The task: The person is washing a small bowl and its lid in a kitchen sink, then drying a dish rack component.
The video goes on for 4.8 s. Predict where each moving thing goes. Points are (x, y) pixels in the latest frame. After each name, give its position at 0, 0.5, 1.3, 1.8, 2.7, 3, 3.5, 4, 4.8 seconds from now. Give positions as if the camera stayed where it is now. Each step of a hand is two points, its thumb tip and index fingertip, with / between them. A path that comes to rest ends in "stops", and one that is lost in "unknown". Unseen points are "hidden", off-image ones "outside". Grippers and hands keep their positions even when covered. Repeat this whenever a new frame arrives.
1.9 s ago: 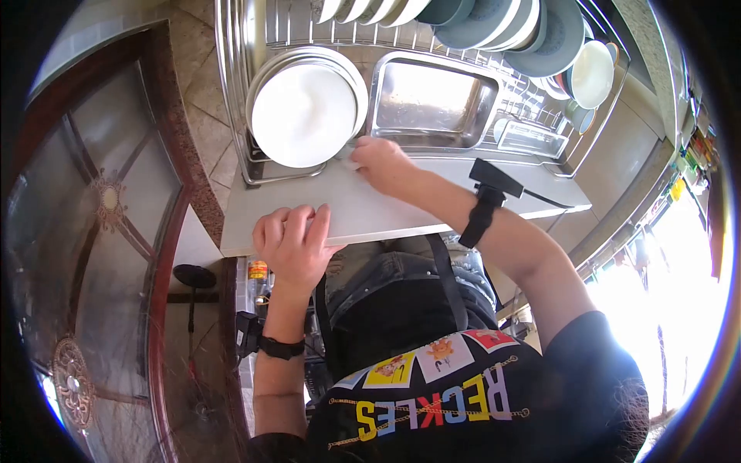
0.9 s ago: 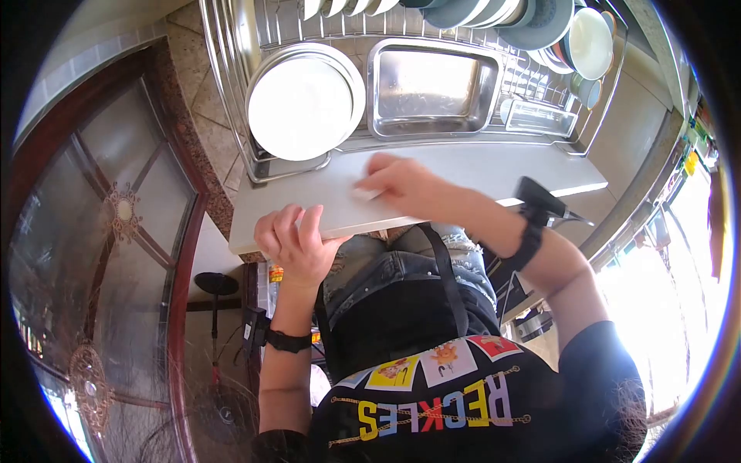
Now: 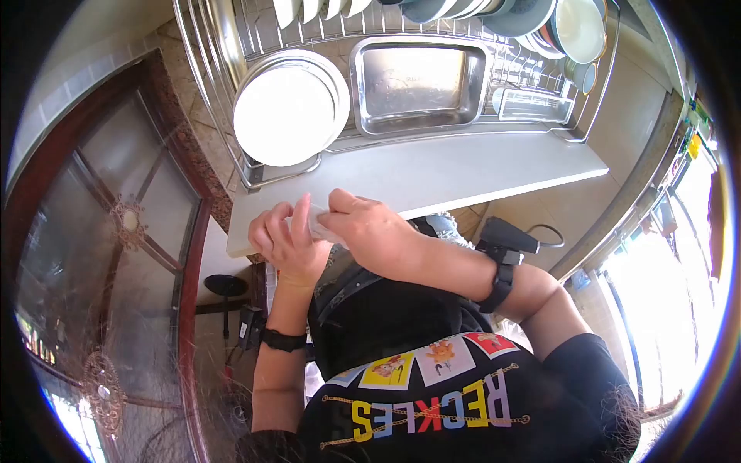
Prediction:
crumpled white wipe: (321, 225) (354, 215) (375, 207) (357, 208) (392, 200) (381, 196) (365, 186) (550, 151) (554, 164)
left hand: (330, 211)/(300, 193) (337, 217)/(305, 189) (337, 216)/(306, 187) (341, 215)/(306, 187) (352, 234)/(334, 189) (373, 203)/(359, 188) (371, 205)/(363, 195) (343, 231)/(329, 191) (350, 224)/(326, 194)
right hand: (350, 231)/(328, 223) (380, 215)/(356, 209) (395, 208)/(367, 200) (384, 205)/(361, 196) (400, 195)/(368, 182) (387, 181)/(369, 176) (374, 194)/(377, 180) (548, 156)/(546, 153) (556, 169)/(552, 167)

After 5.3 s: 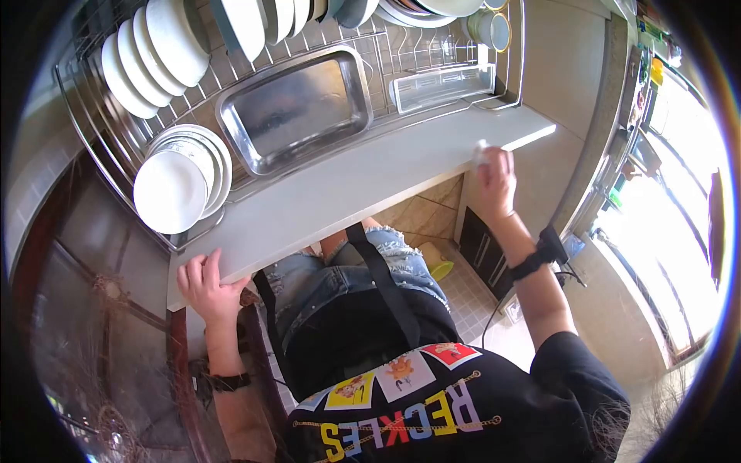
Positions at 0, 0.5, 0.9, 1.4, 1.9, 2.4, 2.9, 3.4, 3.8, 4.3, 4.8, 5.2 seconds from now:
crumpled white wipe: (480, 152) (480, 161) (553, 121) (431, 181) (266, 256) (307, 244) (163, 314) (156, 320) (151, 326) (142, 313) (162, 265) (178, 234)
left hand: (246, 269)/(216, 249) (241, 267)/(219, 247) (245, 266)/(220, 245) (244, 268)/(220, 248) (188, 296)/(158, 282) (187, 299)/(166, 291) (180, 301)/(155, 290) (191, 302)/(160, 287) (180, 309)/(148, 289) (139, 310)/(132, 291) (172, 203)/(166, 188) (174, 240)/(175, 226)
right hand: (487, 163)/(486, 149) (482, 170)/(485, 158) (556, 127)/(559, 122) (436, 194)/(434, 176) (283, 264)/(272, 249) (315, 253)/(307, 242) (182, 322)/(169, 311) (200, 247)/(203, 240) (148, 324)/(151, 322) (145, 314)/(140, 299) (202, 290)/(188, 281) (199, 287)/(188, 283)

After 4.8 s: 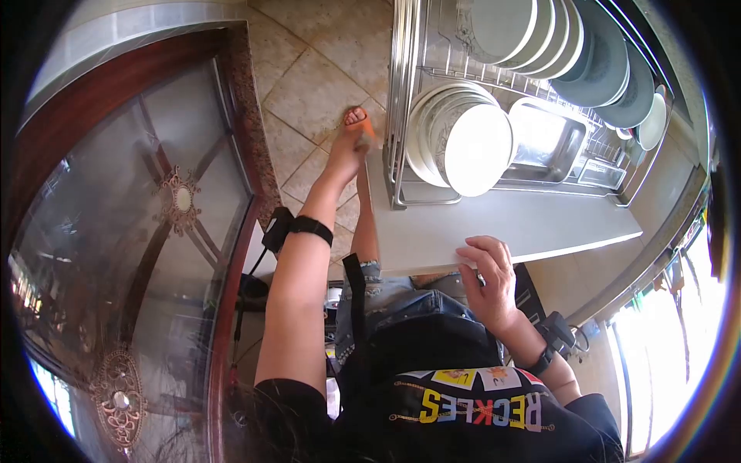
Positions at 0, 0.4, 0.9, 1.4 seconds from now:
crumpled white wipe: (370, 208) (378, 180) (388, 208) (346, 131)
left hand: (363, 141)/(361, 121) (368, 184)/(376, 169) (381, 207)/(379, 199) (344, 134)/(341, 117)

